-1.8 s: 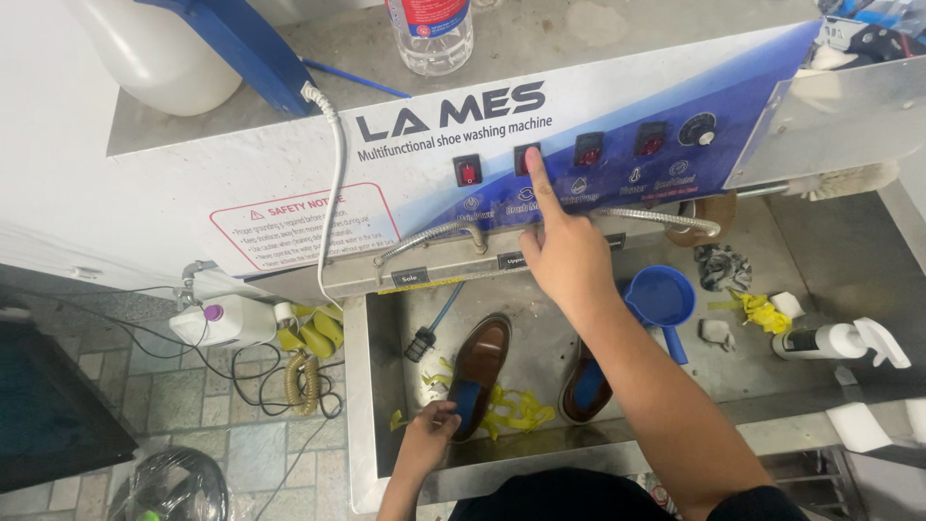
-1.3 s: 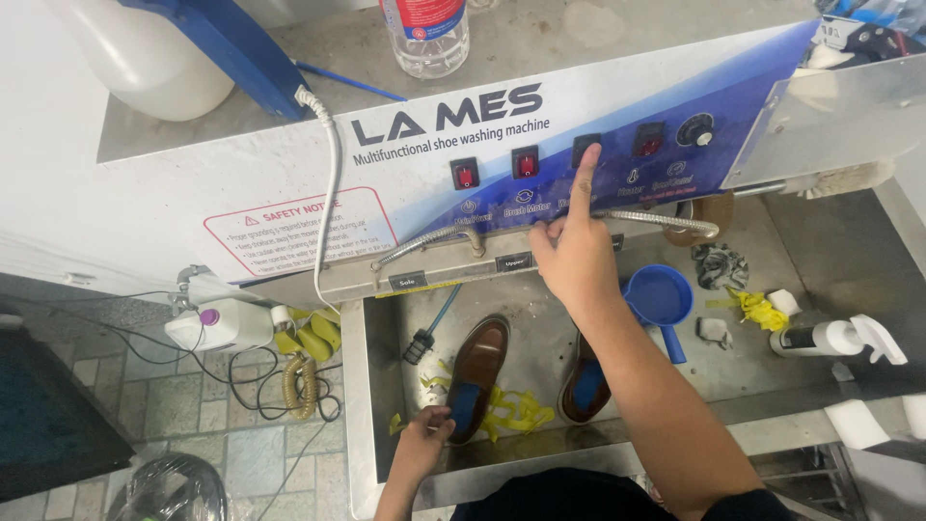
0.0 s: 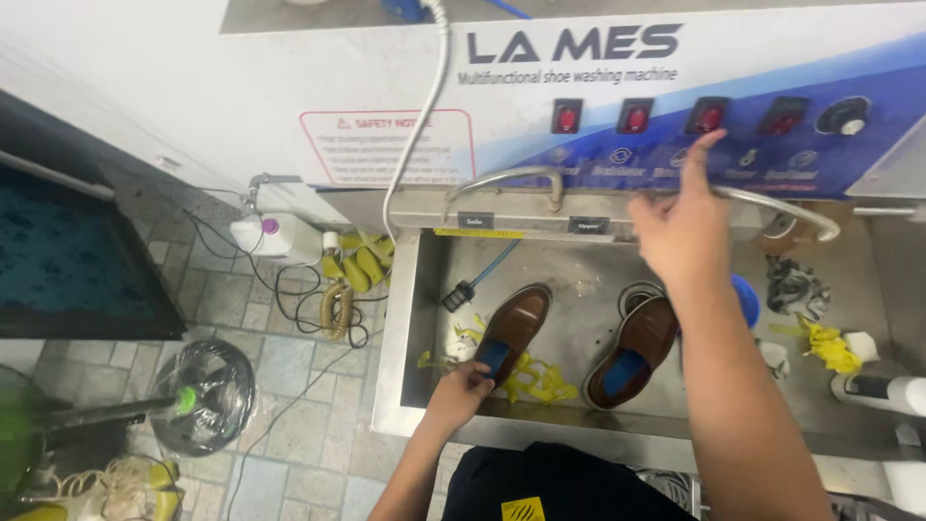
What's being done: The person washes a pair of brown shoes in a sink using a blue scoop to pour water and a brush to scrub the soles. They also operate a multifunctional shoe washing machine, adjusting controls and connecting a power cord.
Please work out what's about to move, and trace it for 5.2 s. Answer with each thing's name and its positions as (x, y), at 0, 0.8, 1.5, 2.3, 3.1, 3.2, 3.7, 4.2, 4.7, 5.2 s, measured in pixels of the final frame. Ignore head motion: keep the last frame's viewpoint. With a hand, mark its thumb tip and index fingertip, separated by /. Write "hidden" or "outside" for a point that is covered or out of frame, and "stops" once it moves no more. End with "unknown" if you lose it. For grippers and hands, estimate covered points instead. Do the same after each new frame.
left hand: (489, 382)/(485, 370) (428, 402)/(430, 390) (345, 470)/(351, 460) (241, 511)/(248, 508) (274, 371)/(280, 368) (270, 360)/(277, 359) (300, 292)/(310, 293) (305, 276)/(316, 277) (308, 281)/(316, 278) (297, 292)/(306, 288)
right hand: (637, 198)/(723, 125) (626, 167)/(639, 117) (465, 306)/(463, 293) (311, 365)/(312, 357) (352, 339)/(356, 339) (365, 315)/(367, 317) (429, 230)/(430, 233) (445, 213)/(445, 216) stops

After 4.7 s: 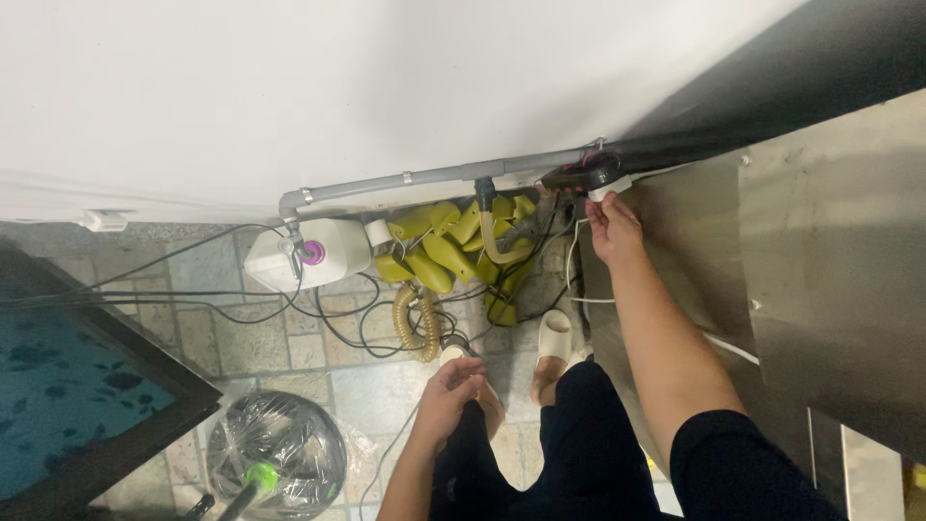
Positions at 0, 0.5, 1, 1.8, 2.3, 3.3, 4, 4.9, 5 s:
brown loafer with tan sole: (881, 427) (881, 427) (881, 427) (881, 427) (843, 390) outside outside outside outside
left hand: (479, 380)/(480, 364) (471, 403)/(471, 385) (526, 488)/(533, 470) outside (879, 464)/(829, 431) outside (925, 325)/outside outside outside
right hand: (610, 191)/(606, 191) (612, 189)/(600, 192) (614, 381)/(589, 367) outside outside outside outside outside outside

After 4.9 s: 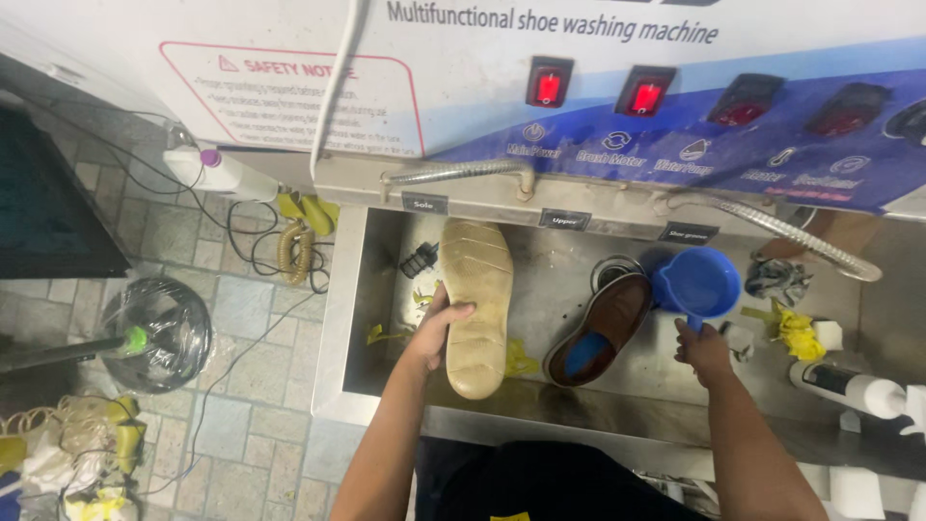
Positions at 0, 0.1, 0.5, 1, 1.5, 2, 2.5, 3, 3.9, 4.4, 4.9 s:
brown loafer with tan sole: (476, 305) (476, 305) (455, 295) (449, 300) (443, 294) (437, 289) (432, 295) (432, 293) (447, 249) (445, 260) (447, 286)
brown loafer with tan sole: (602, 330) (602, 330) (602, 330) (602, 330) (602, 330) (602, 330) (602, 330) (663, 344) (643, 337) stops
blue plastic water scoop: (699, 285) (703, 292) (648, 323) (516, 282) (494, 291) (523, 307) (546, 284) (571, 297) stops
left hand: (470, 308)/(463, 274) (473, 313)/(458, 274) (450, 294)/(447, 265) (443, 305)/(434, 274) (439, 301)/(436, 267) (428, 293)/(426, 260) (423, 302)/(420, 272) (417, 284)/(421, 260) (435, 187)/(459, 194) (414, 182)/(452, 194) (424, 214)/(454, 219)
right hand: (676, 319)/(680, 330) (684, 324)/(688, 339) (651, 383)/(651, 390) (533, 340)/(551, 339) (520, 345)/(542, 345) (544, 358)/(559, 357) (547, 328)/(552, 322) (590, 347)/(639, 326) (445, 238)/(440, 233) (427, 280)/(469, 236) (434, 336)/(479, 274)

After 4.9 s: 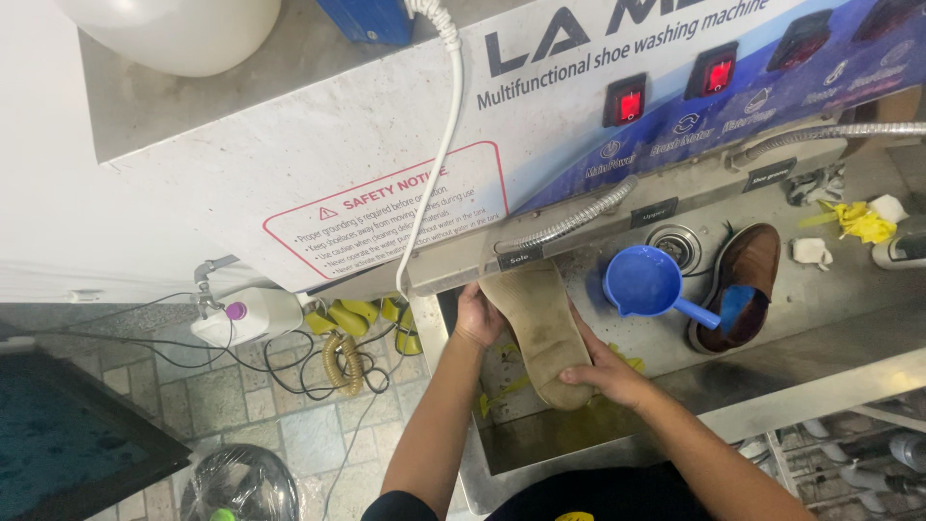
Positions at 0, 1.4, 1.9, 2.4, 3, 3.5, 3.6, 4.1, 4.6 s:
brown loafer with tan sole: (540, 327) (564, 333) (506, 295) (515, 289) (519, 287) (519, 290) (519, 289) (558, 306) (521, 286)
left hand: (481, 273)/(508, 264) (484, 284)/(521, 275) (471, 256)/(504, 252) (485, 273)/(503, 268) (489, 278)/(509, 276) (496, 273)/(509, 271) (494, 272)/(499, 263) (514, 300)/(500, 257) (476, 252)/(484, 249)
right hand: (565, 378)/(567, 302) (614, 373)/(586, 320) (533, 295)/(529, 265) (543, 269)/(533, 257) (549, 263)/(538, 260) (549, 265)/(538, 255) (551, 267)/(538, 254) (600, 309)/(574, 287) (544, 258)/(522, 256)

